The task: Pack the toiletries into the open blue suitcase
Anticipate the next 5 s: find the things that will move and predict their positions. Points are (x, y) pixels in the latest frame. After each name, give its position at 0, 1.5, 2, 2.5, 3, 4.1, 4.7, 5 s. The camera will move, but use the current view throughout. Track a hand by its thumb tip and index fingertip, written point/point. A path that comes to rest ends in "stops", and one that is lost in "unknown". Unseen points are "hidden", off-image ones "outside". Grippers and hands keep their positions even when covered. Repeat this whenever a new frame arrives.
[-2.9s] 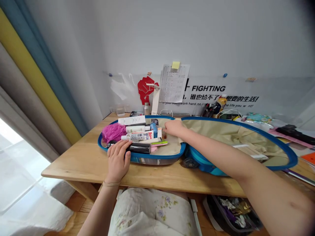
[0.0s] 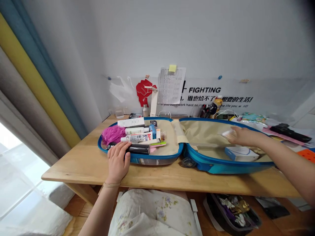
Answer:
flat white and blue box: (241, 153) (241, 153) (231, 141) (225, 133) (133, 122) (125, 129) (127, 132) (128, 132)
pack of cotton swabs: (228, 134) (153, 133) stops
right hand: (227, 136)/(228, 127) (193, 125)/(192, 119) unknown

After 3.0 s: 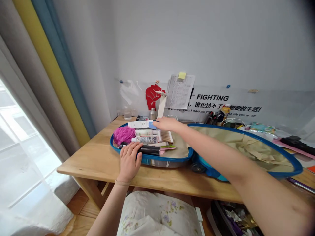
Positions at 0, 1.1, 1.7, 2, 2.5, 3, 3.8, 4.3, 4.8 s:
open blue suitcase: (198, 149) (198, 149) (198, 149) (198, 149) (198, 149) (198, 149) (194, 147) (164, 143) (150, 143)
flat white and blue box: (156, 125) (141, 131) (142, 134) stops
left hand: (140, 152)/(142, 144) (140, 152)/(143, 144) (140, 151)/(142, 144) (140, 151)/(143, 144) (140, 152)/(142, 144) (140, 152)/(142, 143) (165, 158)/(164, 158) (124, 152)/(126, 152) (101, 146)/(103, 146)
right hand: (152, 122)/(156, 123) (146, 137)/(144, 128) (148, 136)/(142, 129) (151, 137)/(142, 129) (148, 140)/(142, 134) (181, 134)/(177, 130) (236, 175)/(238, 173) (191, 166)/(193, 168) (182, 170)/(176, 160)

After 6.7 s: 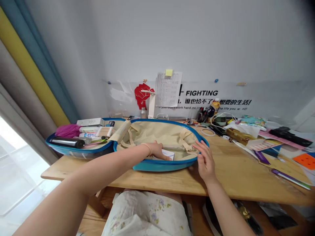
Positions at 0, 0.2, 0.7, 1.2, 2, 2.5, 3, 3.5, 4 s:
flat white and blue box: (167, 155) (173, 154) (177, 152) (173, 153) stops
long white carton: (90, 122) (90, 122) (90, 122) (92, 121) (101, 109) (157, 139) (151, 147) (149, 151) (148, 153)
left hand: (170, 162)/(162, 148) (169, 161)/(168, 149) (172, 153)/(173, 148) (96, 120)/(97, 115) (99, 113)/(97, 105) (158, 146)/(165, 134) (154, 153)/(159, 143) (155, 155)/(157, 146) (110, 120)/(109, 117)

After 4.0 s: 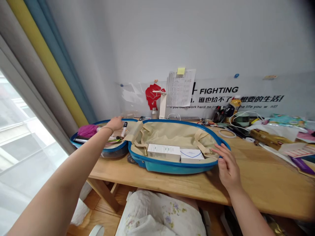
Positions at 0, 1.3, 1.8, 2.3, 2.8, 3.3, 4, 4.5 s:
pack of cotton swabs: (118, 132) (176, 132) (194, 154) stops
white bottle with green label: (106, 129) (106, 129) (106, 129) (106, 129) (110, 129) (112, 129) (136, 112) (164, 139)
left hand: (124, 121)/(123, 118) (175, 122)/(173, 124) (191, 148)/(191, 144) (195, 155)/(198, 144) (113, 123)/(114, 119) (112, 131)/(113, 129) (136, 116)/(138, 109) (163, 142)/(169, 138)

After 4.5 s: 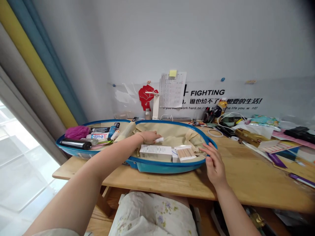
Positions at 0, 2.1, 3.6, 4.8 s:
white bottle with green label: (157, 140) (150, 143) stops
black cylindrical bottle: (76, 144) hidden (155, 158) (156, 157)

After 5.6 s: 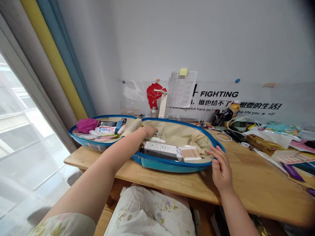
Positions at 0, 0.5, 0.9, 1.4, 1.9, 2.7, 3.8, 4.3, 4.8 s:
toothpaste tube: (105, 130) (105, 130) (105, 130) (105, 130) (126, 127) (171, 122) (181, 138) stops
left hand: (153, 136)/(157, 131) (156, 137)/(159, 133) (156, 129)/(158, 127) (105, 129)/(110, 126) unknown

